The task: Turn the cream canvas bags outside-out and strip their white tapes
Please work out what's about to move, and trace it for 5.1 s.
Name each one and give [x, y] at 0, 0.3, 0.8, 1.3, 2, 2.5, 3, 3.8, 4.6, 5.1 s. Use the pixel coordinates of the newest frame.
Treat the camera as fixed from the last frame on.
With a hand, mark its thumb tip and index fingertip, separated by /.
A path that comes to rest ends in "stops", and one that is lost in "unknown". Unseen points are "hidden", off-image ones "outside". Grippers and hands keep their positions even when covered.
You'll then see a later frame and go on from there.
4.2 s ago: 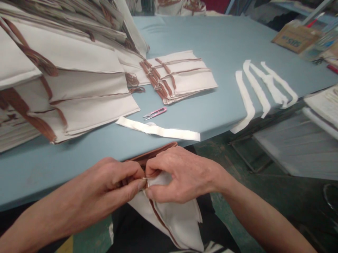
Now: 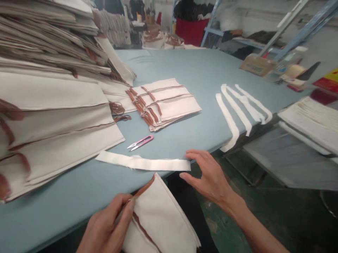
cream canvas bag with brown lining: hidden [150, 215] [137, 205] [137, 207] [135, 211] [133, 213] [140, 215] [138, 218] [139, 221] [139, 223]
short white tape strip: [166, 165] [166, 165] hidden hidden hidden hidden hidden [159, 156] [167, 158] [165, 158]
right hand: [182, 169]/[183, 158] [164, 163]/[162, 159] [136, 154]/[134, 155] [121, 156]/[118, 158] [132, 165]/[135, 165] [129, 164]/[134, 166] [136, 157]/[135, 161] [158, 129]/[165, 140] [172, 160]/[161, 154] [161, 162]/[160, 164]

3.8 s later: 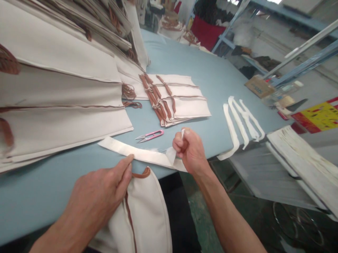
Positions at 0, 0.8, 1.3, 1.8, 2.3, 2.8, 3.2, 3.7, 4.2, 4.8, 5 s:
cream canvas bag with brown lining: [143, 214] [143, 218] [144, 220] [154, 225] [158, 219] [158, 218] [157, 219] [150, 229] [142, 230] stops
short white tape strip: [172, 153] [177, 157] [173, 156] [173, 161] [193, 156] [203, 157] [229, 172] [210, 223] [181, 225] [171, 210] [175, 215]
right hand: [184, 127]/[183, 139] [187, 160]/[177, 152] [172, 160]/[169, 162] [175, 159]/[174, 161] [207, 151]/[200, 151] [223, 154]/[217, 155] [239, 172]/[232, 178] [235, 234]/[201, 216] [192, 239]/[182, 224] [201, 227]/[200, 219] [186, 229]/[191, 231]

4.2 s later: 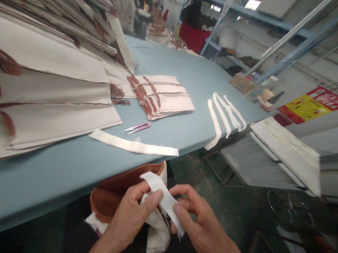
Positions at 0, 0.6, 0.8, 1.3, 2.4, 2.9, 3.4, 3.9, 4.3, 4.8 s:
cream canvas bag with brown lining: [127, 198] [128, 199] [126, 197] [122, 198] [119, 198] stops
short white tape strip: [165, 199] [158, 188] [161, 188] [156, 207] [149, 209] [141, 207] [140, 206] [143, 203] stops
left hand: [164, 193]/[165, 202] [166, 195]/[164, 213] [166, 199]/[160, 220] [158, 201]/[165, 197] [142, 198]/[137, 212] [136, 199]/[137, 215] [134, 199]/[136, 216] [137, 199]/[138, 214] [131, 196]/[136, 212] [139, 201]/[136, 213]
right hand: [169, 203]/[164, 197] [175, 191]/[175, 186] [162, 191]/[165, 193] [160, 195]/[155, 203] [145, 202]/[150, 213] [139, 200]/[144, 205] [138, 201]/[143, 204] [138, 200]/[143, 203] stops

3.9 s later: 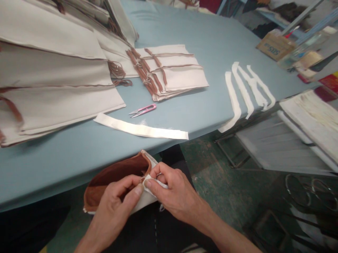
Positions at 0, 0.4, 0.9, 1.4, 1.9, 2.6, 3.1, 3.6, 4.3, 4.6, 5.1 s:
left hand: [144, 181]/[147, 194] [138, 178]/[146, 192] [147, 183]/[145, 193] [145, 179]/[150, 187] [147, 179]/[146, 194] [146, 180]/[138, 199] [147, 175]/[139, 193] [147, 176]/[137, 195] [146, 177]/[133, 196] [147, 176]/[135, 195] [149, 176]/[140, 195]
right hand: [147, 181]/[151, 184] [145, 182]/[149, 185] [145, 181]/[150, 183] [146, 181]/[151, 183] [145, 181]/[151, 183] [147, 184]/[152, 187] [150, 187]/[156, 191] [146, 183]/[150, 187] [145, 183]/[150, 185] stops

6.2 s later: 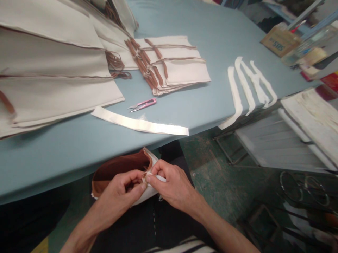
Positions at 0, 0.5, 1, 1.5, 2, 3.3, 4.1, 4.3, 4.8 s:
cream canvas bag with brown lining: [129, 174] [130, 175] [130, 174] [131, 173] [131, 173] [128, 172] [130, 172] [126, 171] [113, 176]
short white tape strip: [154, 179] [154, 178] [154, 177] [154, 176] [154, 176] [148, 179] [151, 182] [148, 172] [146, 163]
left hand: [150, 181]/[149, 189] [146, 185]/[148, 191] [149, 180]/[150, 186] [149, 176]/[150, 186] [148, 175]/[148, 186] [141, 176]/[143, 186] [142, 177]/[146, 189] [137, 168]/[144, 178] [140, 162]/[147, 165]
right hand: [147, 178]/[152, 180] [147, 177]/[152, 179] [147, 174]/[152, 177] [146, 174]/[151, 177] [146, 174]/[151, 176] [138, 172]/[149, 177] [145, 169]/[149, 174] [143, 158]/[147, 167] [144, 146]/[146, 159]

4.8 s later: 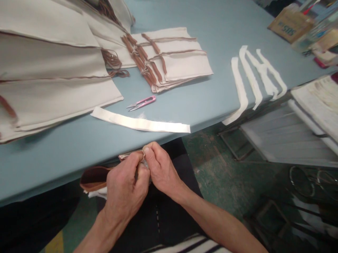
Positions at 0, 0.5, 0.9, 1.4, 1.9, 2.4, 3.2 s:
cream canvas bag with brown lining: [114, 177] [119, 173] [121, 192] [136, 180] [134, 181] [135, 182] [147, 236]
short white tape strip: [146, 163] [142, 172] [133, 185] [128, 200] [131, 195] [142, 187] hidden
left hand: [140, 162]/[147, 165] [135, 167]/[140, 177] [127, 170]/[123, 180] [120, 175]/[117, 188] [122, 181]/[124, 188] [125, 173]/[124, 182] [130, 204]/[134, 227]
right hand: [144, 146]/[146, 158] [141, 151]/[141, 167] [130, 172]/[131, 172] [132, 213]/[149, 217] [136, 199]/[150, 210] [166, 199]/[170, 210] [73, 230]/[70, 196]

